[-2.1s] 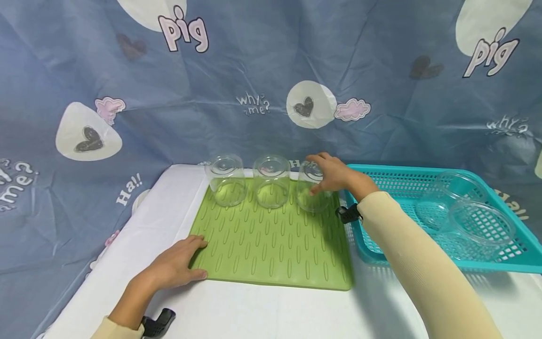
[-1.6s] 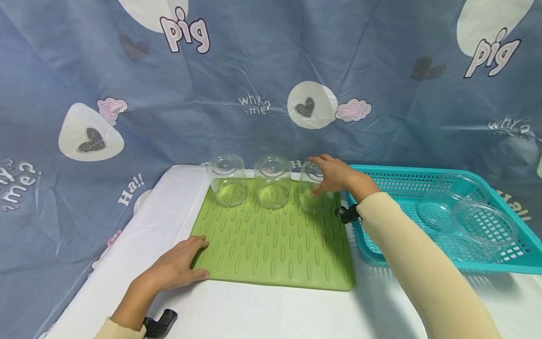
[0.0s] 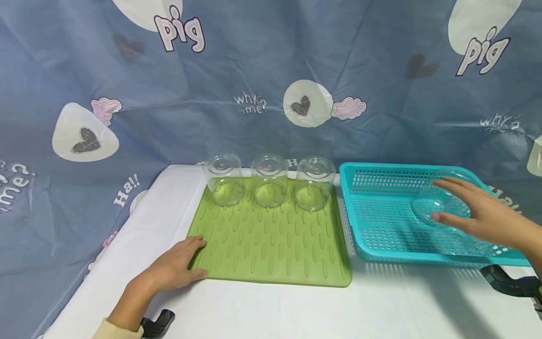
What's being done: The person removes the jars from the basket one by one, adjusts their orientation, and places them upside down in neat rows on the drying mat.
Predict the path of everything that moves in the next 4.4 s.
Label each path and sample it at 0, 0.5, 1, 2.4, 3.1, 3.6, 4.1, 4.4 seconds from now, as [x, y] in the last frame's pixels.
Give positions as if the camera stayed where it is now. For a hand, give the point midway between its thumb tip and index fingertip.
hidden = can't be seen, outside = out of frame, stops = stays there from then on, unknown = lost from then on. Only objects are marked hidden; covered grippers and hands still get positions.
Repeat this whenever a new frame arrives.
clear plastic jar: [467, 228] [467, 228] [465, 226] [489, 220] [484, 208] [484, 202] [460, 189] [432, 188]
right hand: [425, 197] [457, 199] [468, 214] [495, 208] [494, 196] [484, 192] [461, 182] [432, 187]

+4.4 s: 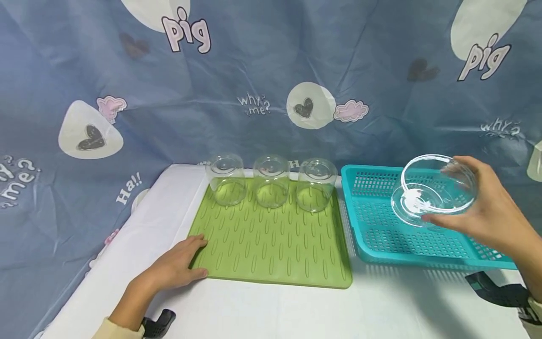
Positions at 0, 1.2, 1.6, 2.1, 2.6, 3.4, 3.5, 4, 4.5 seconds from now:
clear plastic jar: [434, 190] [359, 204] [334, 206] [307, 212] [289, 227] [278, 240] [279, 241] [278, 251] [280, 255]
left hand: [203, 257] [203, 257] [203, 257] [204, 254] [244, 222] [267, 234] [266, 235] [256, 250] [247, 253]
right hand: [433, 189] [354, 205] [329, 208] [296, 216] [271, 230] [261, 245] [261, 245] [274, 255] [284, 256]

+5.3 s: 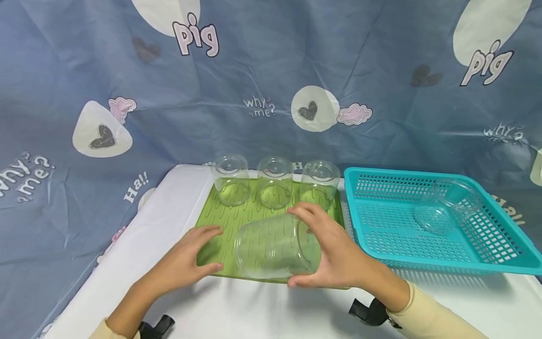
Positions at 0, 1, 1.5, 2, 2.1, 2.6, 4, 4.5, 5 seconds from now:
clear plastic jar: [277, 247] [251, 211] [230, 218] [221, 224] [220, 223] [221, 222] [217, 220] stops
left hand: [218, 246] [190, 263] [191, 259] [191, 259] [192, 259] [193, 259] [194, 260] stops
right hand: [280, 245] [241, 209] [217, 214] [206, 219] [205, 219] [206, 215] [215, 202] [276, 209] [362, 199]

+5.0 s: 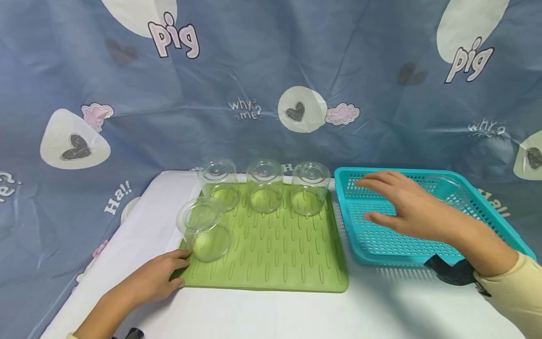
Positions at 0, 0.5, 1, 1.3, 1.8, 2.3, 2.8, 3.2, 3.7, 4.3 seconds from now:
clear plastic jar: [438, 202] [438, 202] [438, 202] [435, 201] [436, 202] [433, 201] [434, 202] [426, 201] [442, 193] [435, 182]
right hand: [352, 202] [414, 193] [444, 189] [444, 190] [440, 190] [438, 192] [438, 190] [432, 188] [440, 177] [429, 166]

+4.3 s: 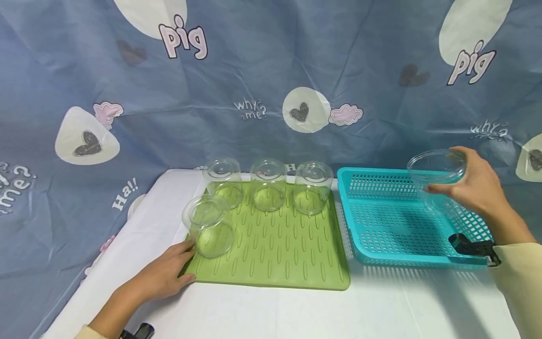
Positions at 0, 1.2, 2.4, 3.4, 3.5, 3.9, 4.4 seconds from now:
clear plastic jar: [436, 182] [354, 200] [304, 225] [300, 235] [300, 236] [300, 244] [303, 241]
left hand: [191, 265] [183, 262] [283, 225] [280, 233] [279, 235] [270, 241] [266, 236]
right hand: [430, 167] [343, 201] [291, 229] [286, 240] [288, 242] [297, 247] [313, 238]

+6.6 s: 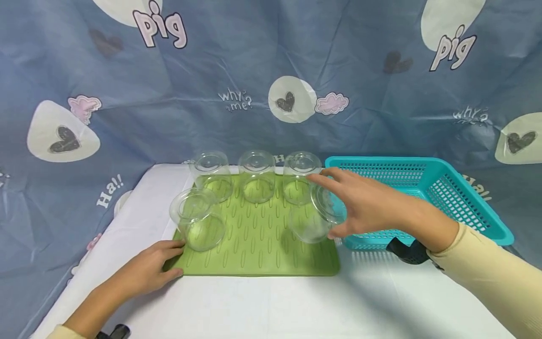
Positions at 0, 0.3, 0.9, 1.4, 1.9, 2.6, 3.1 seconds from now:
clear plastic jar: [318, 212] [311, 210] [306, 211] [303, 220] stops
right hand: [312, 207] [304, 205] [298, 206] [292, 212] [290, 211] [301, 209] unknown

